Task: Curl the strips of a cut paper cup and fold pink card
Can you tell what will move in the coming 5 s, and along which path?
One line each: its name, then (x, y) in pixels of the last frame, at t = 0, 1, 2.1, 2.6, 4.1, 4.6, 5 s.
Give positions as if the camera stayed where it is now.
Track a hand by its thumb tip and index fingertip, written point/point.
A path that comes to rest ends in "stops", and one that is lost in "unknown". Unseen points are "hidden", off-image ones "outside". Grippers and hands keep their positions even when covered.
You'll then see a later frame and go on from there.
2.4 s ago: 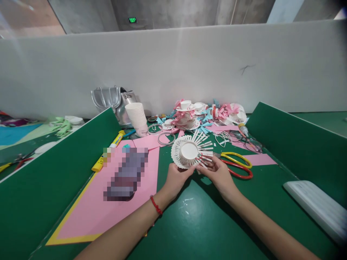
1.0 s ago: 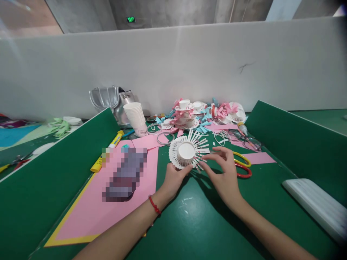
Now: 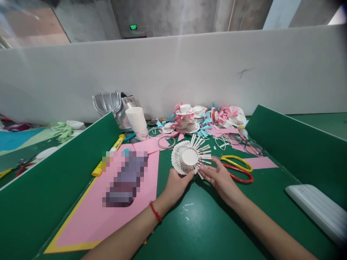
left hand: (196, 171)/(195, 167) (200, 174)/(199, 171) (197, 171)/(197, 171) (198, 172)/(198, 169) (195, 170)/(195, 175) (192, 170)/(191, 178) (199, 174)/(199, 172)

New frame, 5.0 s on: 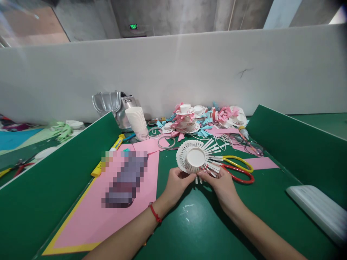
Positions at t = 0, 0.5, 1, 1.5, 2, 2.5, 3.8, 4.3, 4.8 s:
white paper cup cut into radial strips: (195, 157) (191, 155) (188, 156) (185, 155) (183, 154) (191, 158) (195, 156) (192, 156) (191, 155)
left hand: (200, 175)/(199, 172) (196, 171)/(195, 170) (196, 171)/(193, 172) (193, 169)/(191, 170) (193, 167)/(190, 169) (197, 171)/(196, 172) (200, 174)/(199, 171) (197, 172)/(197, 170) (197, 172)/(196, 169)
right hand: (198, 172)/(202, 163) (198, 172)/(203, 172) (194, 175)/(199, 175) (196, 179)/(195, 175) (202, 175)/(196, 177) (201, 173)/(198, 175) (199, 172)/(201, 174) (195, 175)/(200, 171) (201, 167)/(209, 157)

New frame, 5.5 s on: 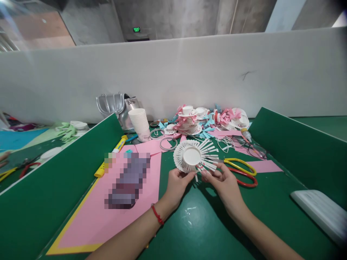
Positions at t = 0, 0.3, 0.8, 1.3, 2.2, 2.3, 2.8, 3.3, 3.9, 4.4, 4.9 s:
left hand: (198, 172)/(197, 172) (198, 171)/(196, 173) (198, 171)/(196, 174) (198, 173)/(196, 176) (200, 174)/(199, 177) (200, 175)/(199, 178) (203, 177)/(203, 173) (201, 174)/(200, 169) (195, 171)/(195, 181) (201, 173)/(201, 172) (200, 173)/(198, 171)
right hand: (203, 172)/(209, 166) (203, 172)/(213, 175) (198, 176)/(197, 176) (195, 179)/(197, 178) (202, 174)/(201, 177) (202, 173)/(202, 177) (203, 172)/(204, 174) (200, 175)/(207, 176) (204, 171)/(209, 172) (202, 173)/(202, 172) (199, 175)/(205, 177)

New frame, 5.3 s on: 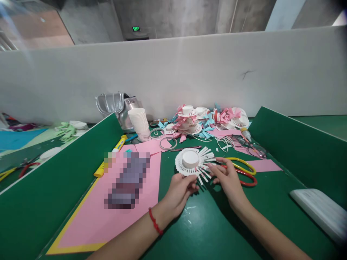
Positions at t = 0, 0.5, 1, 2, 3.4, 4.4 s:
white paper cup cut into radial strips: (191, 160) (193, 174) stops
left hand: (199, 177)/(197, 179) (179, 203)/(191, 191) (192, 214)/(197, 196) (192, 209)/(203, 196) (192, 206)/(205, 198) (190, 207)/(204, 196)
right hand: (209, 165)/(215, 161) (202, 190)/(197, 185) (203, 189)/(199, 191) (205, 193)/(202, 198) (211, 190)/(202, 193) (207, 192)/(202, 198)

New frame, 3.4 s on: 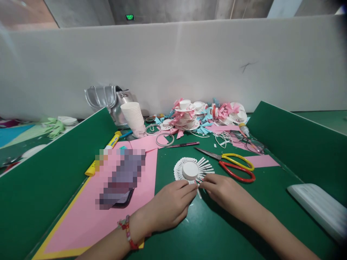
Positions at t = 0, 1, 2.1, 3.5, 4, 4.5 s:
left hand: (189, 205)/(203, 197) (188, 206)/(202, 195) (183, 201)/(200, 195) (186, 196)/(203, 191) unknown
right hand: (209, 187)/(200, 191) (205, 190)/(200, 196) (201, 198)/(200, 200) (202, 198)/(199, 205) (204, 192)/(198, 198) (206, 183)/(200, 183)

